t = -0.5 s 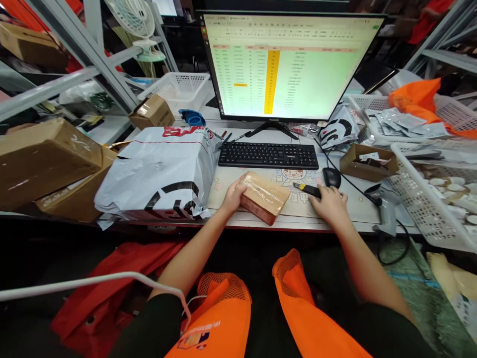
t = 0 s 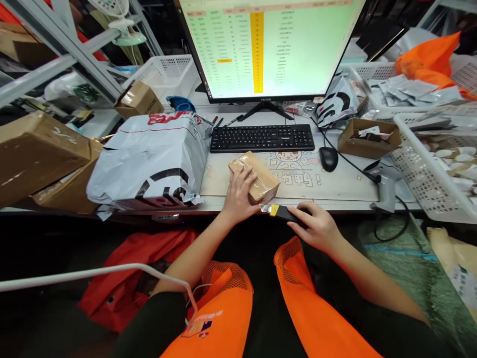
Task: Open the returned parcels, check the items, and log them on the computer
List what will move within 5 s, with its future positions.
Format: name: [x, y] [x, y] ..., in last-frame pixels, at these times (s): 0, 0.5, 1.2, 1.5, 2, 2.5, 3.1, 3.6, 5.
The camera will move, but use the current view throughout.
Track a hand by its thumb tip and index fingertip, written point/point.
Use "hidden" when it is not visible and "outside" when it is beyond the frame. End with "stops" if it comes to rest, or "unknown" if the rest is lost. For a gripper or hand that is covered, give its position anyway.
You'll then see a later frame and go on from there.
small taped cardboard box: [255, 178] [254, 177] [251, 167] [247, 175] [247, 171] [248, 168] [253, 172] [266, 186] [266, 187]
black and yellow utility knife: [285, 213] [304, 194] [317, 199] [317, 203] [283, 192] [305, 165] [295, 189] [274, 194] [321, 185]
left hand: [265, 204]/[257, 176] [260, 199]/[256, 180] [258, 188]/[243, 170] [228, 181]/[239, 173] [260, 190]/[253, 173] [257, 188]/[251, 172] [240, 162]/[239, 154] [258, 201]/[254, 192] [267, 175]/[272, 172]
right hand: [294, 220]/[289, 207] [307, 198]/[306, 189] [317, 206]/[316, 195] [316, 210]/[314, 199] [289, 197]/[283, 187] [308, 173]/[305, 163] [302, 196]/[297, 183] [283, 203]/[279, 191] [281, 180]/[290, 162]

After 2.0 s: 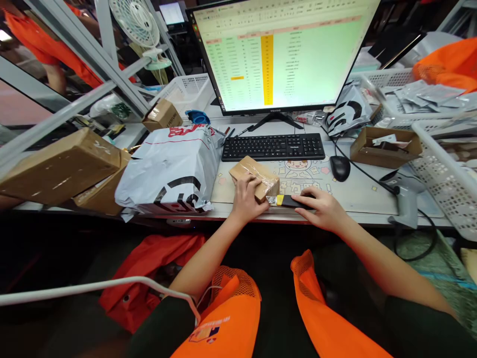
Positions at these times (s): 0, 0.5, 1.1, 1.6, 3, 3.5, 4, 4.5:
small taped cardboard box: [256, 179] [257, 177] [262, 180] [273, 194] [274, 196] [274, 192] [274, 195] [278, 194]
black and yellow utility knife: [291, 202] [313, 174] [300, 199] [278, 204] [333, 190] stops
left hand: [268, 198]/[261, 181] [265, 196]/[259, 180] [248, 170]/[249, 162] [265, 209]/[262, 200] [275, 184]/[280, 181] [269, 165]/[275, 164] [275, 172]/[278, 169] [250, 203]/[244, 209]
right hand: [297, 207]/[291, 196] [317, 182]/[314, 172] [310, 206]/[305, 193] [290, 213]/[286, 201] [289, 190]/[299, 171] [281, 197]/[287, 188] [296, 218]/[296, 219] [313, 188]/[304, 186]

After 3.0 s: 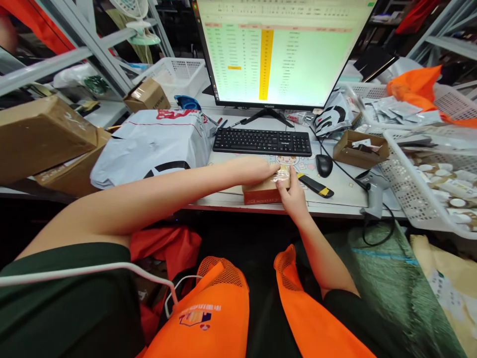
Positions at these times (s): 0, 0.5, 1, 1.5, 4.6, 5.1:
left hand: [266, 174]/[271, 172] [261, 156]/[267, 157] [267, 162]/[270, 160] [243, 190]/[237, 195] [381, 263]/[380, 259] [349, 260]/[350, 259]
right hand: [279, 180]/[289, 164] [272, 186]/[277, 178] [284, 205]/[285, 206] [301, 179]/[292, 178] unknown

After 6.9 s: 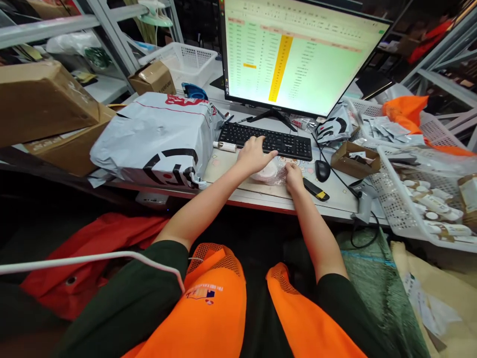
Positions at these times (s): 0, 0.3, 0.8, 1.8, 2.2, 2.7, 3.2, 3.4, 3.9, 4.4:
clear bubble wrap pouch: [270, 171] [268, 166] [306, 141] hidden hidden hidden hidden hidden hidden hidden
round white compact case: [267, 170] [269, 166] [278, 159] [270, 167] [276, 196] [258, 204] [270, 197] [256, 196] [249, 206] [253, 211]
left hand: [271, 154]/[264, 150] [262, 151]/[257, 159] [299, 134]/[293, 137] [272, 172]/[268, 161] [271, 190]/[275, 186] [250, 186]/[267, 191] [261, 192]/[266, 191] [249, 187]/[264, 190] [244, 193]/[251, 198] [248, 199]/[259, 199]
right hand: [283, 160]/[286, 167] [280, 161]/[283, 167] [289, 147]/[291, 141] unknown

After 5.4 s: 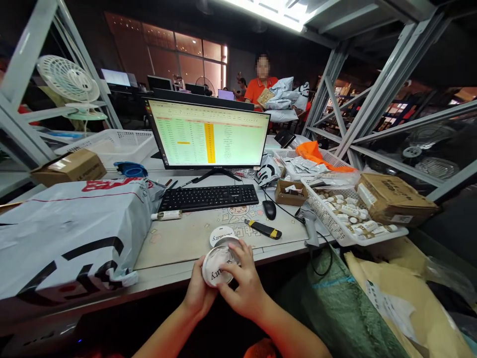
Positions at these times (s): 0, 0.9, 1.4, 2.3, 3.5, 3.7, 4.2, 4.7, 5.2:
round white compact case: [219, 266] [234, 272] [217, 264] [208, 256] [205, 263] [205, 268] [204, 266] [190, 275] [205, 280]
left hand: [209, 256]/[222, 252] [226, 256]/[238, 258] [209, 254]/[219, 243] [199, 243]/[212, 238] [192, 262]/[205, 248] [192, 268]/[203, 249] [197, 268]/[206, 253] [174, 270]/[196, 262] [194, 268]/[214, 260]
right hand: [222, 280]/[221, 264] [224, 288]/[226, 260] [237, 255]/[237, 236] [231, 249]/[232, 231] [223, 255]/[221, 256] [236, 249]/[233, 249] [214, 263]/[208, 260] [187, 337]/[181, 290] [202, 302]/[201, 265]

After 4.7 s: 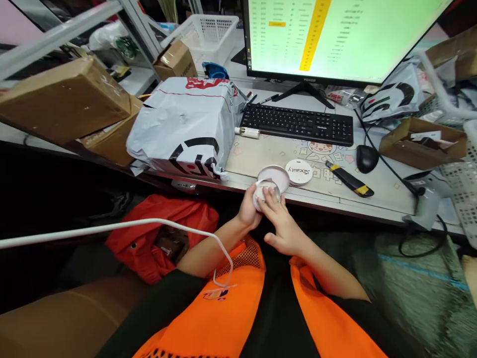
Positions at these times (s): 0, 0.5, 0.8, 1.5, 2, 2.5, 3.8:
gray barcode scanner: [429, 203] [429, 203] [429, 203] [429, 203] [429, 203] [430, 194] [402, 188]
round white compact case: [268, 191] [283, 202] [297, 207] [294, 208] [302, 212] [279, 183] [259, 164]
left hand: [255, 182]/[271, 182] [274, 187]/[289, 188] [297, 226]/[298, 191] [297, 243]/[305, 229] [305, 231]/[310, 207] [283, 183]/[276, 177] [259, 164]/[251, 150]
right hand: [265, 234]/[261, 199] [280, 218]/[281, 188] [306, 207]/[293, 184] [301, 199]/[281, 195] [311, 191]/[291, 190] [410, 194]/[427, 199] [399, 181]/[401, 184]

